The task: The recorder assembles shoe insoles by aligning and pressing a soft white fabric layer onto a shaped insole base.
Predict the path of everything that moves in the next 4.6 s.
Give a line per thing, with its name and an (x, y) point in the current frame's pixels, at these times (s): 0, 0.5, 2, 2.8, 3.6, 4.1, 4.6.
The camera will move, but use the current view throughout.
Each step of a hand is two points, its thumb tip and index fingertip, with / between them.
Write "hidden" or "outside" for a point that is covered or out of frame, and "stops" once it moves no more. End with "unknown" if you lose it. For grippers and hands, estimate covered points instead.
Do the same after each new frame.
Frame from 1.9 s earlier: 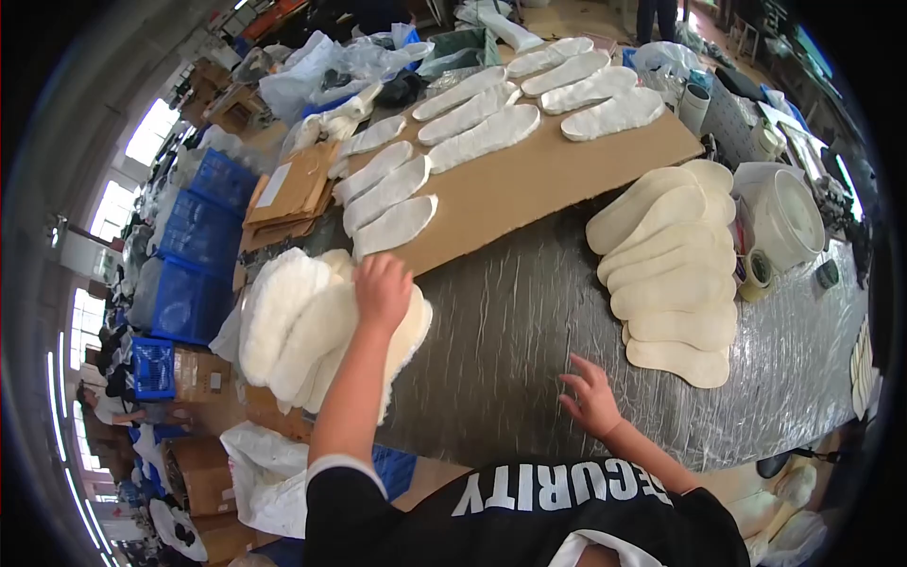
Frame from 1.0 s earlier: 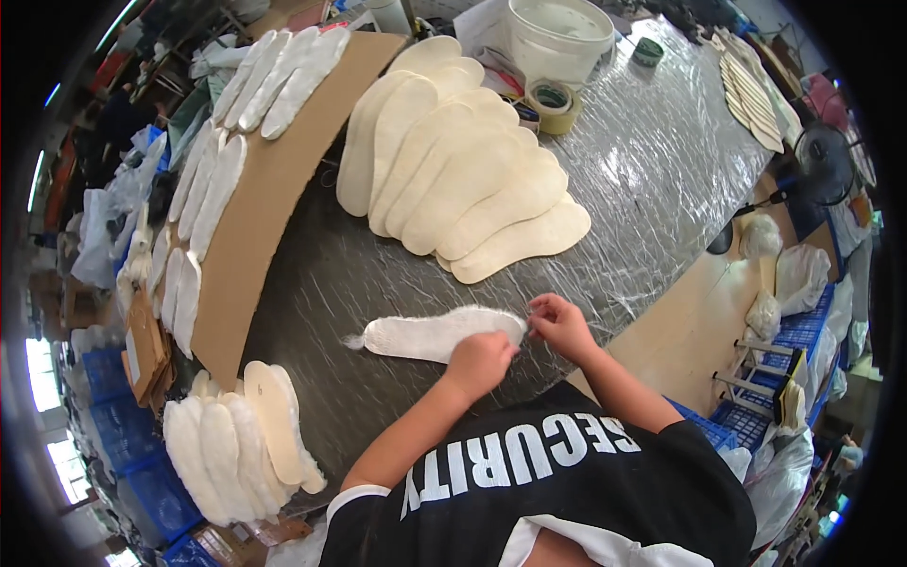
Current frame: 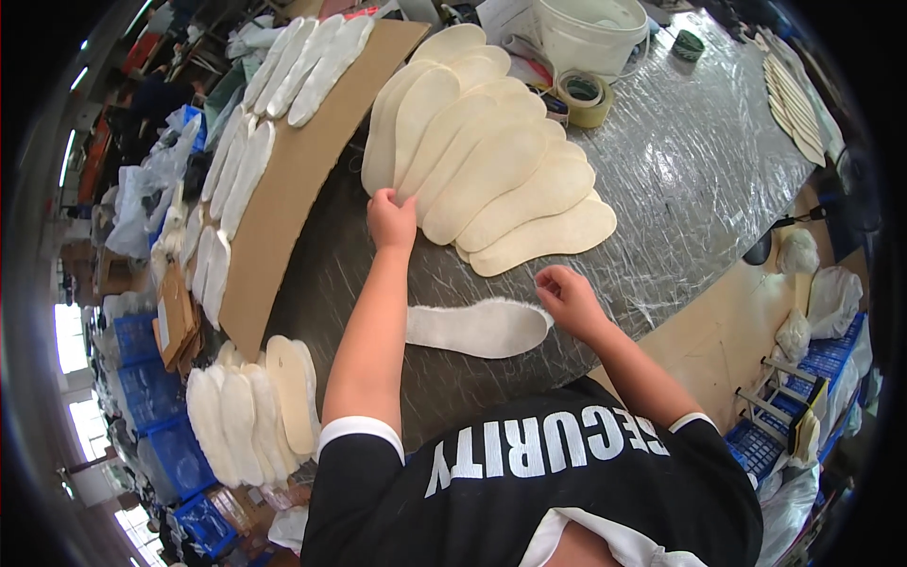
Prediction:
white fleece insole layer: (475, 327) (475, 327) (481, 339) (526, 310) stops
cream insole base: (459, 156) (467, 160) (359, 311) (496, 351) stops
left hand: (412, 199)/(391, 195) (418, 214)/(418, 215) (350, 350)/(365, 317) (448, 402)/(454, 357) (445, 399)/(456, 355) stops
right hand: (539, 293)/(540, 281) (433, 249)/(442, 228) (484, 382)/(487, 377) (553, 338)/(541, 321) stops

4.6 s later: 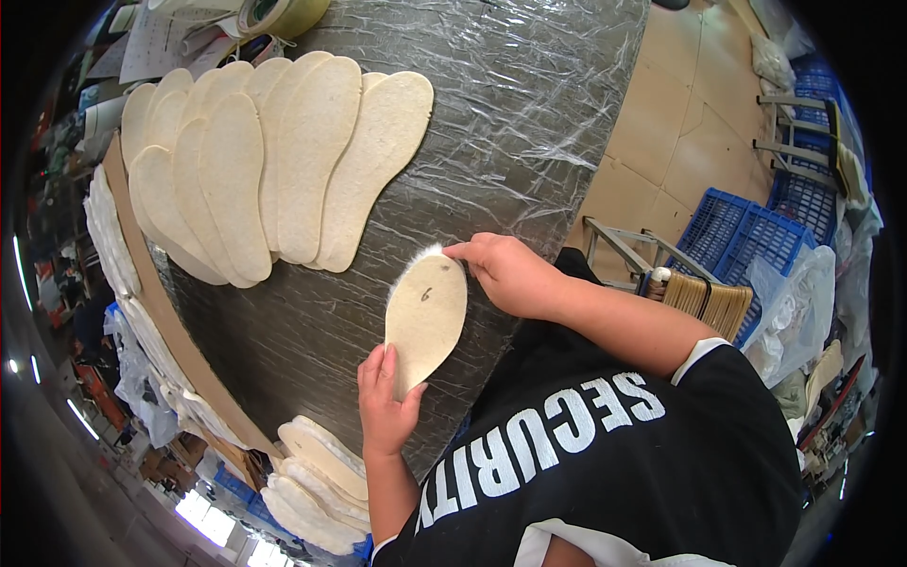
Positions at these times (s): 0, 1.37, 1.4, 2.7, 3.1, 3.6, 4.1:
white fleece insole layer: (424, 255) (410, 315) (411, 316) (394, 360) (389, 361) (383, 358) (380, 357)
cream insole base: (424, 320) (429, 340) (431, 343) (401, 364) (408, 361) (410, 354) (411, 353)
left hand: (419, 389)/(391, 348) (440, 385)/(411, 336) (440, 386)/(411, 336) (400, 378)/(401, 374) (395, 386)/(395, 379) (388, 386)/(389, 379) (385, 387)/(388, 383)
right hand: (473, 267)/(447, 256) (482, 359)/(400, 325) (484, 364)/(400, 334) (406, 374)/(395, 371) (403, 359)/(395, 354) (401, 349)/(394, 347) (402, 346)/(396, 345)

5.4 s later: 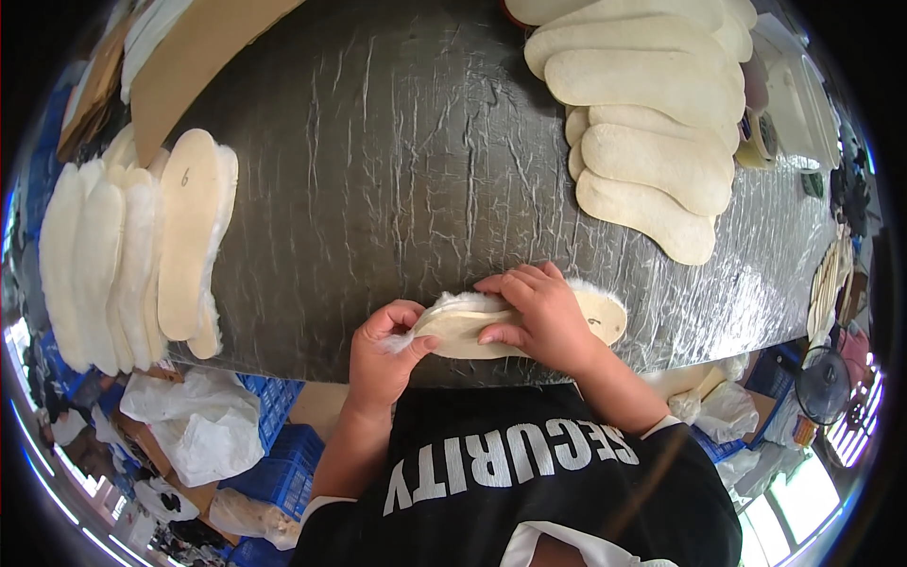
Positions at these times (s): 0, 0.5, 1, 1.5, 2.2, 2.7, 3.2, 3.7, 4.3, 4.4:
white fleece insole layer: (475, 301) (460, 313) (485, 306) (507, 359) (530, 383) (533, 382) (529, 386) (495, 362) (479, 372) (478, 374)
cream insole base: (499, 327) (497, 344) (510, 353) (514, 339) (540, 363) (541, 359) (540, 365) (492, 329) (468, 333) (466, 335)
left hand: (439, 341)/(423, 329) (459, 346)/(442, 314) (363, 324)/(429, 315) (417, 305)/(442, 324) (454, 361)/(455, 360) (468, 356)/(476, 354) (470, 367)/(473, 355) (417, 346)/(418, 311) (404, 360)/(400, 336) (406, 361)/(401, 338)
right hand: (479, 345)/(485, 290) (471, 349)/(477, 313) (480, 332)/(486, 327) (487, 297)/(471, 315) (465, 341)/(481, 356) (470, 335)/(492, 355) (462, 338)/(471, 353) (513, 333)/(490, 328) (496, 354)/(499, 327) (498, 357)/(501, 329)

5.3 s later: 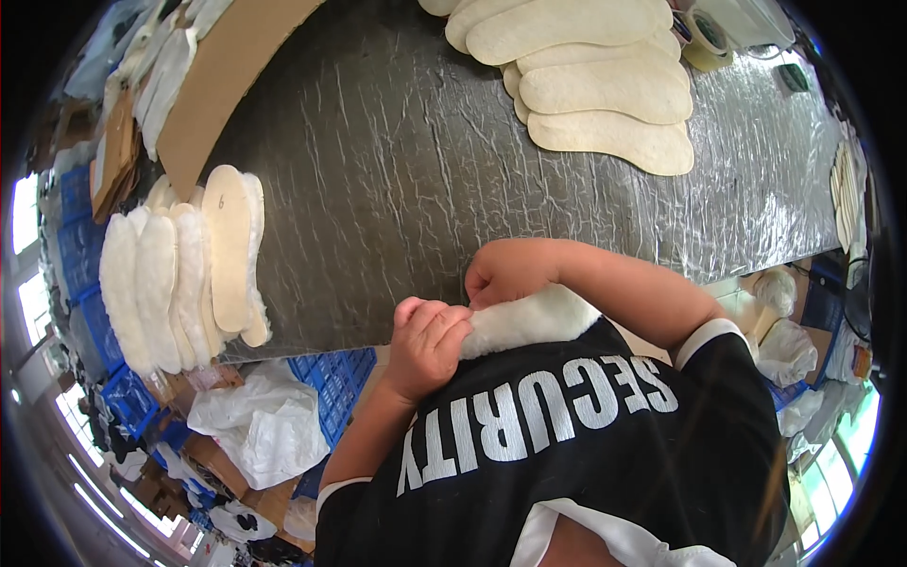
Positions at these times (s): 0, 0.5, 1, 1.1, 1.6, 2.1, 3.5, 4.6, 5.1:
white fleece insole layer: (513, 325) (514, 329) (509, 331) (509, 328) (519, 323) (519, 320) (502, 330) (492, 328) (455, 342)
left hand: (463, 333)/(463, 330) (457, 335)/(456, 334) (454, 327)/(447, 323) (460, 333)/(449, 324) (466, 338)/(465, 333) (462, 332)/(460, 329) (467, 335)/(449, 302) (441, 335)/(435, 334) (440, 331)/(430, 330)
right hand: (473, 310)/(484, 310) (478, 319)/(488, 319) (485, 334)/(483, 325) (482, 327)/(482, 319) (482, 331)/(490, 321) (481, 307)/(486, 304) (489, 322)/(490, 314) (454, 316)/(468, 317) (461, 349)/(468, 332)

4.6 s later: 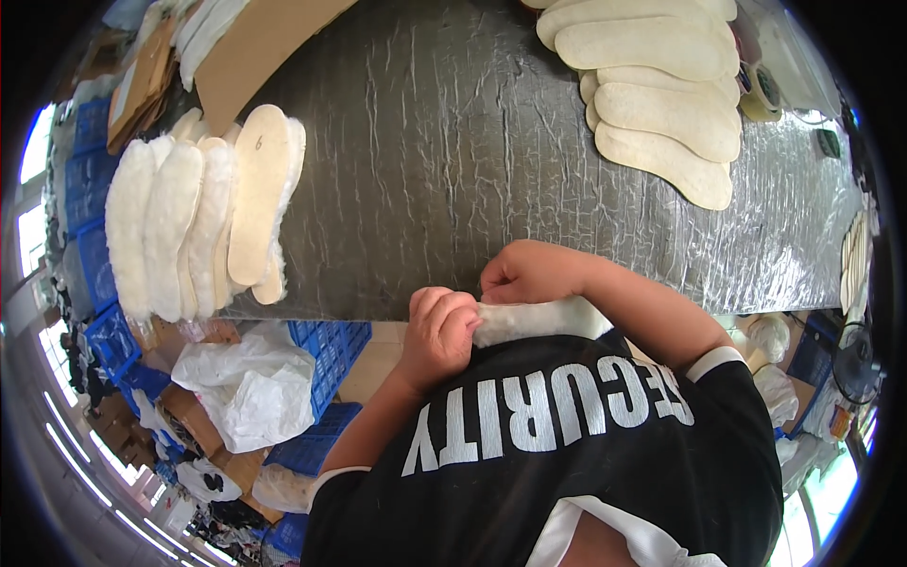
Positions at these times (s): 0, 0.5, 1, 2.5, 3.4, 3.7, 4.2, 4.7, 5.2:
white fleece insole layer: (527, 322) (485, 330) (480, 265) hidden hidden hidden hidden hidden hidden
white fleece insole layer: (211, 31) (211, 31) (211, 31) (219, 25) (654, 258) (684, 287) stops
cream insole base: (669, 116) (669, 116) (669, 116) (669, 116) (669, 116) (661, 114) (704, 164) (685, 214) (670, 245)
left hand: (474, 321)/(470, 319) (471, 317)/(463, 314) (421, 265)/(417, 266) (252, 22)/(246, 22) (620, 219)/(616, 217) (591, 117)/(591, 72) (683, 185)/(670, 156) (609, 255)/(606, 193) (630, 290)/(611, 234)
right hand: (492, 304)/(502, 307) (490, 338)/(498, 323) (512, 294)/(494, 243) (568, 248)/(573, 230) (639, 243)/(645, 234) (632, 189)/(646, 170) (587, 174)/(606, 144) (693, 191)/(681, 169) (671, 234)/(682, 215)

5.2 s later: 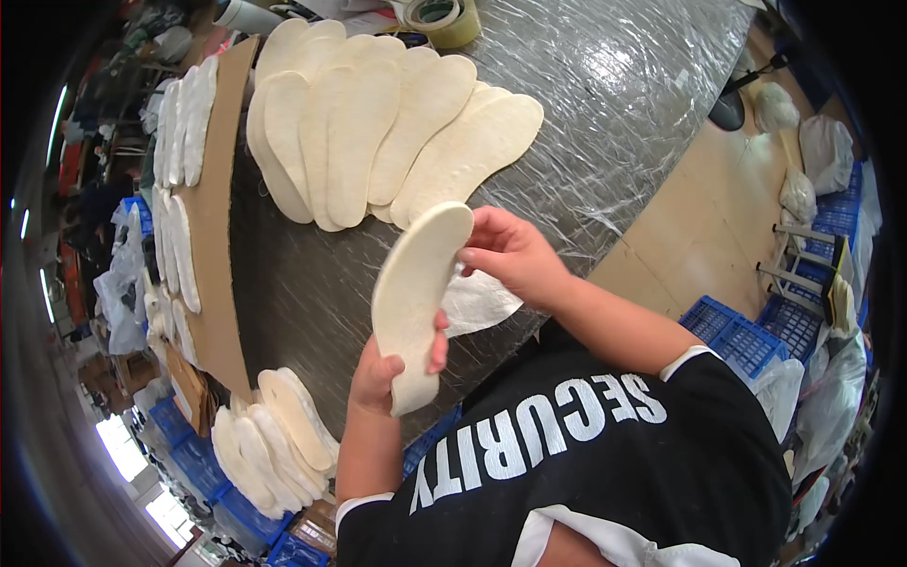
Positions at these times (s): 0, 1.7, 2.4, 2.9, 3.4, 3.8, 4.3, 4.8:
white fleece insole layer: (478, 303) (519, 286) (515, 258) (503, 252) (497, 252) (495, 251) (413, 290) (418, 287)
cream insole base: (417, 302) (478, 295) (479, 296) (479, 292) (477, 292) (478, 292) (458, 301) (452, 290)
left hand: (394, 372)/(428, 306) (445, 357)/(433, 301) (443, 358)/(435, 303) (444, 352)/(439, 297) (442, 348)/(442, 293) (449, 350)/(445, 292) (458, 358)/(454, 297) (382, 334)/(378, 318)
right hand: (461, 256)/(453, 234) (527, 287)/(518, 267) (528, 284)/(520, 268) (527, 283)/(519, 269) (529, 283)/(519, 268) (532, 283)/(520, 269) (484, 332)/(436, 281) (421, 337)/(406, 314)

